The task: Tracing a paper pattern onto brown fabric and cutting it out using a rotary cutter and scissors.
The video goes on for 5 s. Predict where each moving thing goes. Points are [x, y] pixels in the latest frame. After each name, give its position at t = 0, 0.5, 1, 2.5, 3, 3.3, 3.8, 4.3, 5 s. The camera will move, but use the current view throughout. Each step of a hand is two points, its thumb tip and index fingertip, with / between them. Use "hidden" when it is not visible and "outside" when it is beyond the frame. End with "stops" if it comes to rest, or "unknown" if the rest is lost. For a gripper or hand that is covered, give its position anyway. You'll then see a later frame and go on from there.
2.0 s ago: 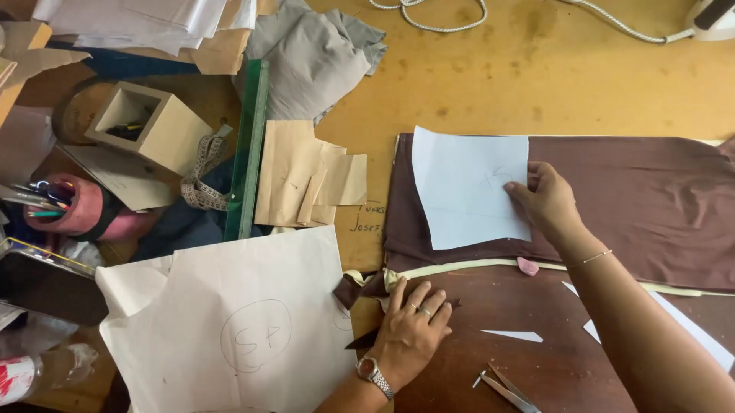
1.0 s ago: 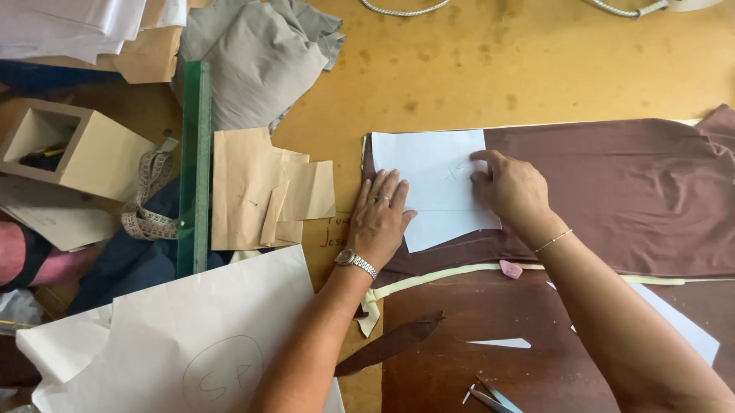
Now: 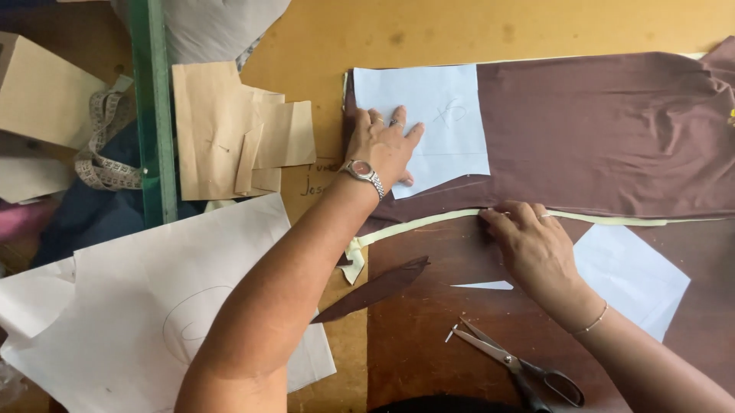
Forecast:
pink tailor's chalk: [491, 218] [462, 220] hidden hidden [468, 174] [469, 177] [481, 178] [495, 170] hidden
left hand: [409, 180]/[423, 126] [390, 192]/[447, 152] [400, 176]/[458, 151] [395, 180]/[462, 151] [394, 183]/[462, 150] [395, 183]/[462, 148] [392, 183]/[460, 148] [472, 169]/[466, 155] [474, 173]/[473, 96]
right hand: [494, 230]/[489, 216] [467, 225]/[472, 219] [423, 190]/[417, 195] [458, 183]/[456, 185] [482, 175]/[476, 172] [479, 179]/[475, 177] [497, 182]/[492, 179] [492, 176]/[500, 168] [487, 161]/[487, 155]

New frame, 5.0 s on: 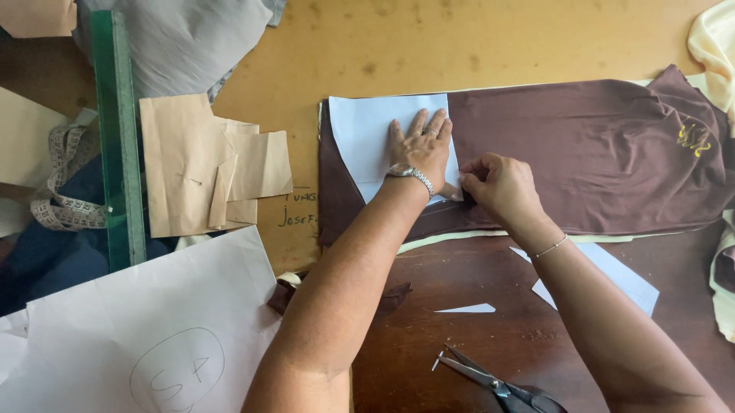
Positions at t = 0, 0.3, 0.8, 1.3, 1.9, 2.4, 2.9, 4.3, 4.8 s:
white paper pattern with a curved edge: [388, 145] [388, 145] [388, 145] [388, 145] [407, 152] [421, 142] [584, 102] [538, 138] [536, 139]
pink tailor's chalk: hidden hidden hidden [481, 100] [472, 139] [437, 174] [643, 115] [591, 131] [580, 116]
left hand: [453, 195]/[449, 121] [446, 188]/[448, 114] [460, 196]/[445, 113] [462, 194]/[433, 124] [425, 144]/[414, 121] [439, 127]/[403, 110] [458, 93]/[447, 70] [475, 154]/[462, 105] [478, 162]/[467, 109]
right hand: [465, 183]/[465, 177] [464, 159]/[463, 152] [455, 111]/[453, 105] [481, 103]/[477, 94] [454, 163]/[472, 134] [429, 185]/[430, 170] [645, 145]/[632, 99] [563, 147]/[594, 122] [564, 139]/[586, 105]

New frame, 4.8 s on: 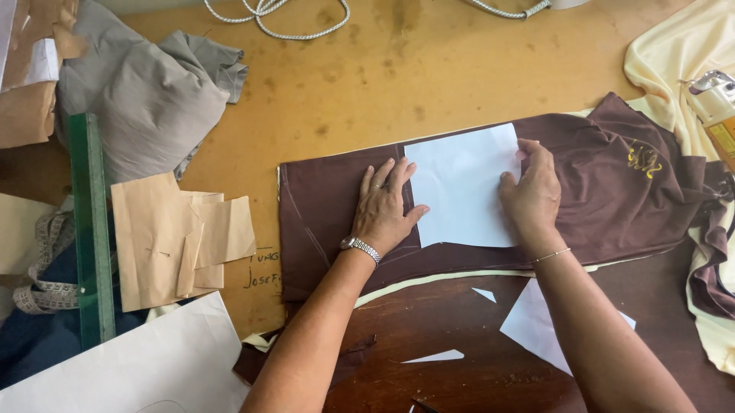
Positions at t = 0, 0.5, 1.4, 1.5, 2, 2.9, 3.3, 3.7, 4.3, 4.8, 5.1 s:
pink tailor's chalk: [520, 155] [511, 152] [506, 153] [507, 154] [505, 157] [512, 158] [512, 158] [514, 157] [513, 157] [506, 162] [461, 217]
left hand: [427, 209]/[408, 161] [427, 208]/[408, 164] [423, 208]/[408, 164] [423, 208]/[410, 167] [441, 226]/[424, 176] [441, 214]/[423, 172] [436, 206]/[423, 172] [435, 207]/[423, 172] [436, 204]/[424, 170] [441, 232]/[457, 177] [433, 233]/[467, 183]
right hand: [510, 177]/[523, 144] [506, 175]/[511, 148] [505, 174]/[508, 147] [501, 173]/[508, 147] [502, 178]/[505, 149] [507, 177]/[514, 147] [508, 177]/[516, 147] [510, 178]/[517, 148] [509, 178]/[516, 148] [503, 184]/[508, 159] [461, 225]/[461, 217]

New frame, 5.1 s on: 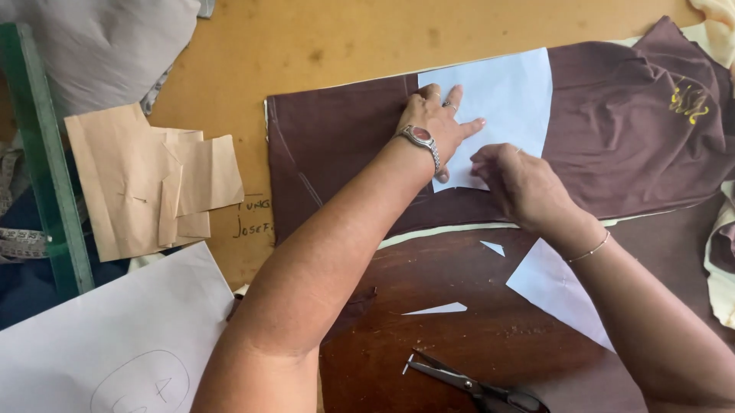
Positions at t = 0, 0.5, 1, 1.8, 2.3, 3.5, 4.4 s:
pink tailor's chalk: [475, 161] hidden hidden hidden [535, 190] [548, 186] [551, 153]
left hand: [440, 179]/[483, 122] [433, 179]/[482, 120] [432, 179]/[485, 120] [454, 167]/[511, 133] [453, 168]/[518, 139] [532, 190]/[544, 115] [512, 177]/[546, 99]
right hand: [475, 171]/[476, 161] [448, 192]/[441, 186] [468, 188]/[461, 185] [485, 192]/[482, 187] [548, 199]/[546, 194] [554, 189]/[559, 185] [548, 157]/[552, 148]

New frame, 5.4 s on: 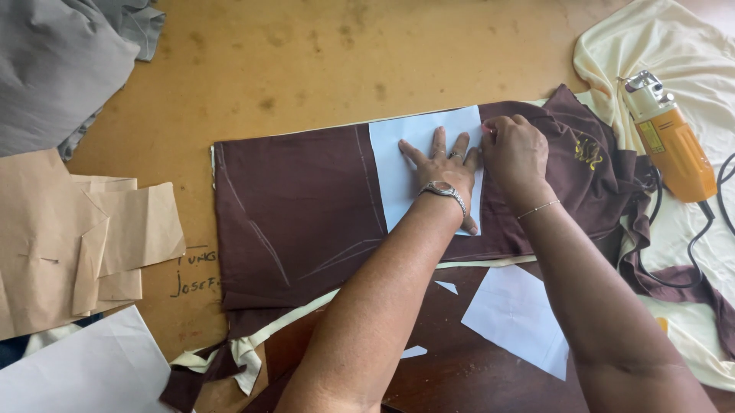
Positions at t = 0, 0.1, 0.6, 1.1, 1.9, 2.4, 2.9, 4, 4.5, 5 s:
white paper pattern with a curved edge: [427, 170] [427, 170] [427, 170] [427, 170] [427, 170] [427, 170] [427, 170] [427, 170] [434, 172] [552, 297]
pink tailor's chalk: [488, 128] [487, 122] [499, 109] hidden hidden hidden hidden [413, 63] [490, 155] hidden
left hand: [468, 235]/[477, 150] [470, 235]/[476, 149] [473, 235]/[475, 151] [477, 220]/[459, 170] [476, 218]/[446, 164] [480, 215]/[458, 203] [469, 221]/[453, 174] [473, 222]/[455, 173] [463, 221]/[454, 179] outside
right hand: [492, 136]/[488, 126] [489, 130]/[488, 121] [497, 109]/[506, 109] [478, 158]/[479, 150] [432, 230]/[384, 227] [375, 196]/[372, 195] [368, 142]/[366, 152] [413, 73]/[414, 62] [470, 166]/[491, 145] [599, 325]/[604, 268]

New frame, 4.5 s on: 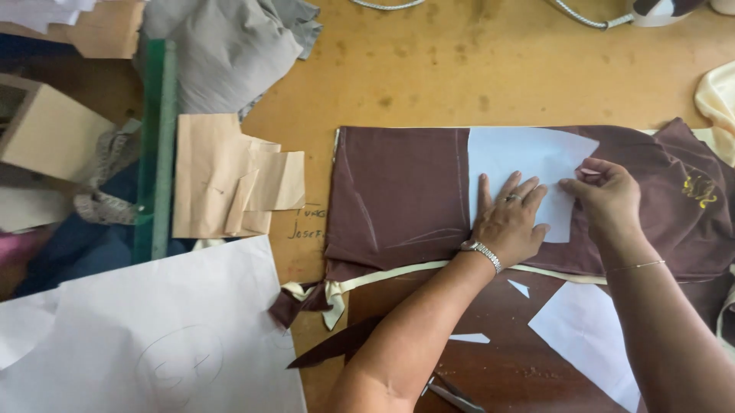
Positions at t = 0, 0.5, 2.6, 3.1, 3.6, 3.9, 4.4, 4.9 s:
white paper pattern with a curved edge: [525, 181] [634, 317] [95, 323] [180, 349] stops
pink tailor's chalk: [587, 172] hidden hidden outside hidden hidden hidden hidden
angular white paper offcut: [582, 335] [582, 335] [582, 335] outside outside outside outside outside
left hand: [548, 228]/[546, 188] outside/[438, 389] outside outside outside outside outside outside
right hand: [564, 180]/[589, 164] [684, 350]/[699, 298] unknown

